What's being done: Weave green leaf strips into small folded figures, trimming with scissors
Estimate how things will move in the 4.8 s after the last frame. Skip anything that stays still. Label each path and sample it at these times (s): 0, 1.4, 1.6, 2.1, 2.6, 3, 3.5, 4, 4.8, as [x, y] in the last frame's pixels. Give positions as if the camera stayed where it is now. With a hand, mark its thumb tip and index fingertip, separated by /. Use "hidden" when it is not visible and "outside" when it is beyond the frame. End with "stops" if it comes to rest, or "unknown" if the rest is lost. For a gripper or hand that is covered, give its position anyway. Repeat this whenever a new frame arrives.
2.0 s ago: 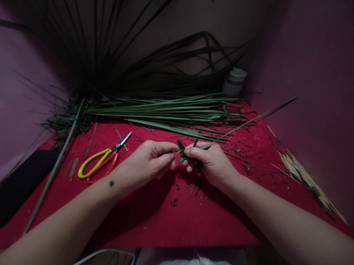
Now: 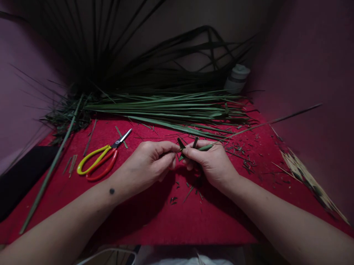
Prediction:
woven green leaf figure with long stem: [199, 149] [199, 160] [196, 160] [196, 160] [196, 160] [196, 159] [196, 158] [198, 154] [194, 153]
left hand: [177, 157]/[182, 161] [176, 163]/[182, 159] [180, 156]/[180, 163] [178, 161]/[180, 162] [174, 164]/[181, 161] [177, 158]/[180, 160] [181, 155]/[179, 158] [179, 154]/[183, 149] [183, 154]/[183, 155]
right hand: [184, 149]/[184, 154] [189, 155]/[183, 157] [189, 157]/[183, 158] [190, 156]/[183, 158] [188, 157]/[182, 160] [188, 156]/[183, 160] [188, 156]/[182, 159] [188, 153]/[182, 156] [188, 152]/[188, 160]

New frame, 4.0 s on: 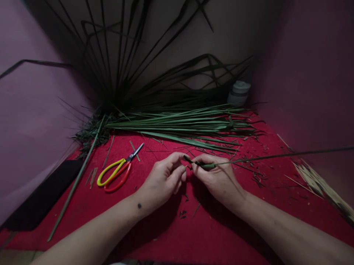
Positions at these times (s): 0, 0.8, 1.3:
right hand: [196, 165]/[190, 168] [195, 164]/[195, 172] [195, 167]/[195, 174]

